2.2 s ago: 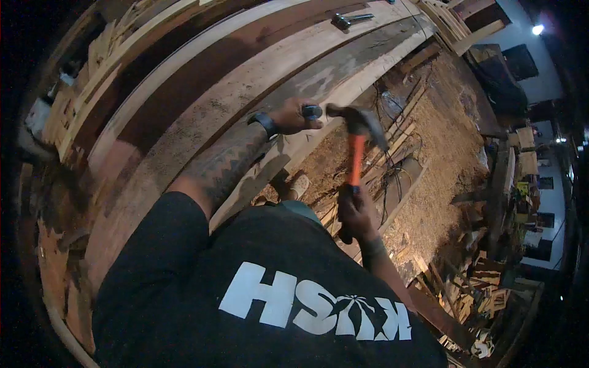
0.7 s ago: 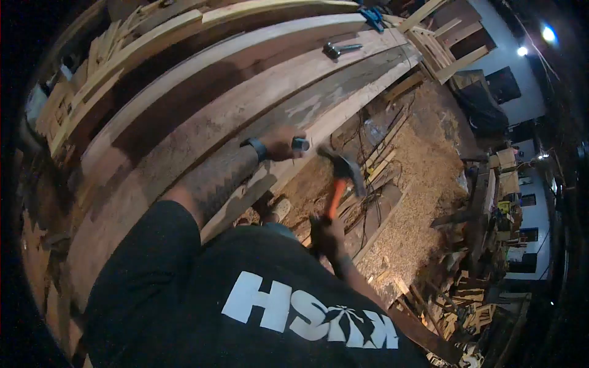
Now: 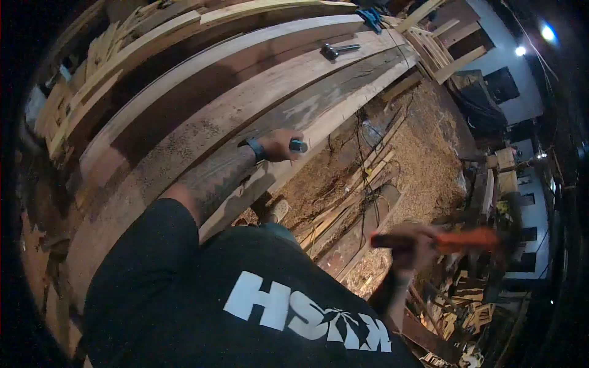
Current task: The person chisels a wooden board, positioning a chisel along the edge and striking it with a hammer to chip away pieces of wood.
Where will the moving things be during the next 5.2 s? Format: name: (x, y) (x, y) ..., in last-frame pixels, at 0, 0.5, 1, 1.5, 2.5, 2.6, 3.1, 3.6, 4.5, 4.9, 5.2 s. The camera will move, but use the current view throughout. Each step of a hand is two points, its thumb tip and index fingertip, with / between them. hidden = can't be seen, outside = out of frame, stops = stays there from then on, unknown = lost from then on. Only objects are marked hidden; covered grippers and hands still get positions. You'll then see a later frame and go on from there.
claw hammer with orange and blue handle: (456, 242) (439, 227) (359, 217) (353, 211) (341, 201) (344, 197) (302, 83) (273, 114) (278, 120) (284, 130) (277, 122)
blue-handled chisel: (296, 146) (296, 147) (296, 149) (279, 142) hidden hidden (276, 146) (279, 147) (284, 151) (288, 153) (275, 142)
left hand: (299, 159)/(294, 147) (297, 158)/(298, 147) (299, 160)/(297, 149) (322, 163)/(312, 158) (323, 176)/(315, 166) (323, 176)/(315, 166) (320, 171)/(315, 165) (320, 173)/(317, 168) (322, 168)/(325, 167) (318, 173)/(319, 167) (305, 157)/(303, 153)
right hand: (425, 237)/(419, 230) (419, 230)/(410, 229) (339, 232)/(341, 237) (322, 280)/(326, 283) (335, 215)/(340, 219) (339, 213)/(342, 215) (315, 119)/(317, 90) (299, 138)/(290, 113) (306, 140)/(303, 130) (311, 150)/(308, 144) (305, 142)/(301, 135)

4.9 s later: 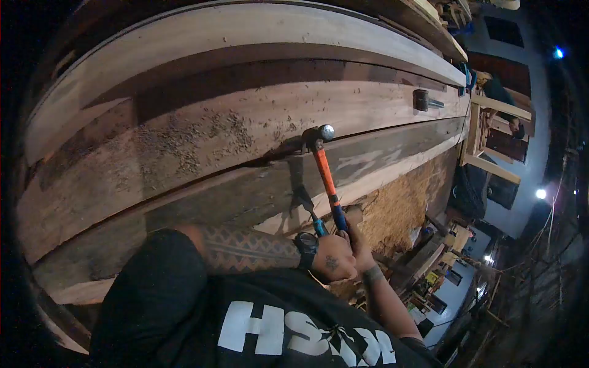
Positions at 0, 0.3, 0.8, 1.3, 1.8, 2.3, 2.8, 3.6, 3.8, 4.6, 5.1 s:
claw hammer with orange and blue handle: (327, 178) (328, 174) (336, 168) (329, 181) (336, 171) (440, 211) (382, 274) (277, 278) (286, 271) (343, 237) (422, 225)
blue-handled chisel: (318, 223) (318, 222) (318, 225) (323, 225) (313, 217) (316, 222) (344, 215) (402, 199) (415, 185) (446, 167) (441, 165)
left hand: (337, 276)/(341, 270) (341, 277)/(341, 271) (341, 277)/(338, 270) (342, 278)/(339, 268) (332, 264)/(330, 255) (328, 264)/(325, 255) (347, 266)/(341, 254) (420, 201)/(409, 195) (430, 190)/(424, 185) (454, 168)/(451, 164) (446, 170)/(445, 164)
right hand: (341, 231)/(340, 215) (345, 231)/(344, 214) (365, 220)/(361, 210) (339, 227)/(335, 214) (351, 218)/(347, 203) (415, 275)/(414, 238) (365, 280)/(368, 278) (273, 289)/(275, 293) (283, 281)/(285, 284) (339, 248)/(340, 249) (417, 233)/(413, 228)

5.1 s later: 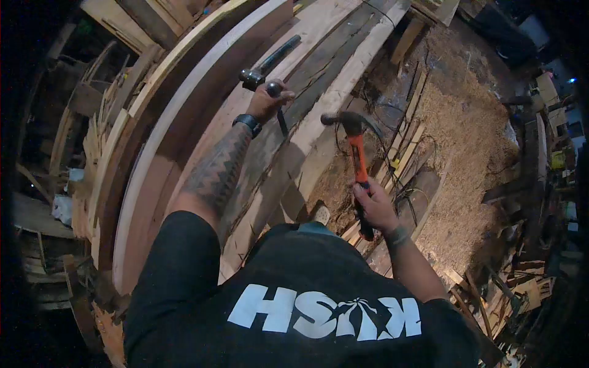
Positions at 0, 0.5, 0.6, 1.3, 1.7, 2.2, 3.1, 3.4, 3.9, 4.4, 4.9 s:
claw hammer with orange and blue handle: (360, 170) (337, 142) (395, 130) (466, 158) (551, 220) (382, 157) (550, 222) (354, 159) (492, 236) (420, 176) (354, 186)
blue-handled chisel: (278, 104) (281, 102) (283, 102) (296, 104) (301, 107) (302, 107) (303, 110) (307, 116) (307, 115) (308, 120) (311, 123)
left hand: (294, 95)/(286, 94) (297, 104)/(291, 100) (301, 108)/(291, 103) (312, 113)/(300, 109) (313, 116)/(307, 108) (313, 118)/(307, 109) (312, 120)/(306, 114) (313, 125)/(308, 119) (314, 122)/(310, 118) (318, 127)/(310, 121) (315, 131)/(311, 124)
right hand: (355, 188)/(353, 185) (327, 167)/(328, 169) (361, 171)/(360, 166) (383, 177)/(386, 153) (534, 224)/(530, 198) (371, 186)/(376, 176) (530, 227)/(522, 210) (348, 184)/(353, 181) (439, 208)/(432, 203) (397, 196)/(399, 203) (342, 203)/(349, 210)

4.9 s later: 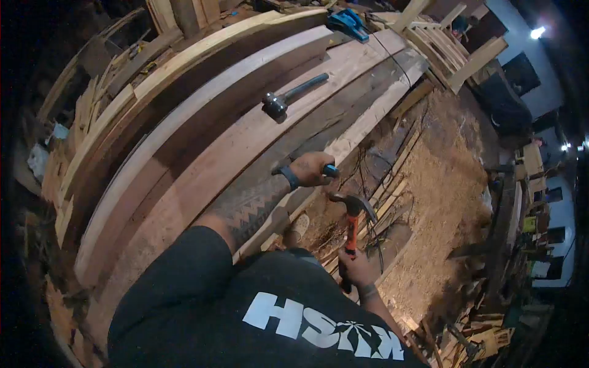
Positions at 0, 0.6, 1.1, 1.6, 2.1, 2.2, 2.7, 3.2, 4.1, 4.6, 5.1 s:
claw hammer with orange and blue handle: (352, 236) (350, 293) (346, 257) (349, 266) (348, 265) (346, 268) (368, 252) (482, 136) (448, 112) (374, 163) (371, 135)
blue-handled chisel: (327, 170) (320, 166) (314, 163) (316, 166) (315, 160) (311, 159) (312, 162) (321, 167) (315, 166) stops
left hand: (328, 179)/(326, 171) (354, 192)/(349, 183) (355, 191)/(356, 179) (352, 194)/(344, 188) (348, 191)/(340, 183) (348, 189)/(338, 179) (345, 190)/(338, 183) (357, 214)/(356, 207) (347, 233)/(350, 229) (326, 234)/(324, 226) (361, 160)/(347, 165)
right hand: (339, 251)/(343, 257) (342, 304)/(347, 311) (338, 269)/(347, 274) (341, 278)/(348, 283) (342, 278)/(348, 285) (339, 280)/(346, 285) (359, 265)/(362, 269) (455, 136)/(439, 122) (373, 121)/(371, 120) (371, 183)/(375, 185) (380, 150)/(383, 147)

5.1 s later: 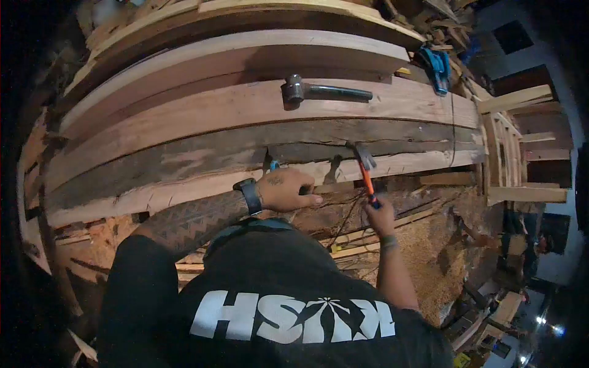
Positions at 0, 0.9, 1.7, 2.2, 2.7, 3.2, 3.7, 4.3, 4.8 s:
claw hammer with orange and blue handle: (368, 183) (389, 127) (384, 124) (385, 124) (385, 122) (383, 128) (384, 143) (405, 108) (405, 108)
blue-handled chisel: (274, 166) (274, 166) (274, 170) (272, 179) (270, 175) hidden hidden (290, 175) (290, 175)
left hand: (317, 202)/(302, 195) (293, 190)/(284, 181) (285, 182)/(275, 187) (281, 188)/(273, 187) (283, 181)/(274, 187) (317, 153)/(307, 142) (354, 135)/(349, 114) (361, 148)/(358, 117) (362, 148)/(359, 118)
right hand: (365, 203)/(371, 203) (399, 138)/(405, 127) (394, 130)/(394, 112) (393, 128)/(394, 111) (396, 129)/(398, 118) (405, 138)/(403, 131) (400, 167)/(399, 162) (436, 129)/(440, 127) (442, 161)/(438, 166)

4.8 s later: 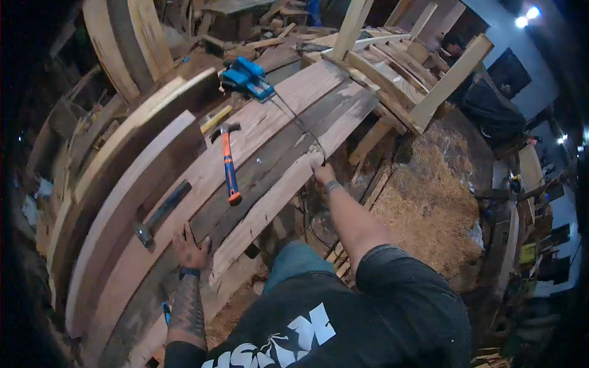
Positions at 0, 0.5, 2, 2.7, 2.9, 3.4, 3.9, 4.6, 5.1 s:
claw hammer with orange and blue handle: (228, 160) (228, 160) (216, 155) (208, 159) stops
black power cord of the planer: (304, 127) (306, 128) (308, 85) stops
long dark strip of wood: (265, 159) (265, 159) (265, 159) (263, 175) (268, 173) (276, 173) (271, 166) (280, 150) hidden
left hand: (208, 241)/(185, 223) (206, 237)/(187, 223) (216, 176)/(206, 171) (257, 165)/(237, 168) (255, 161)/(239, 169) (256, 156)/(244, 164) (257, 154)/(245, 166) (256, 146)/(244, 163) (96, 59)/(94, 95)
right hand: (310, 162)/(318, 166) (347, 161)/(348, 165) (269, 116)/(263, 103) (265, 115)/(261, 102) (269, 115)/(264, 103) (268, 116)/(261, 104) (269, 116)/(264, 108) (304, 160)/(303, 151) (298, 152)/(291, 139)

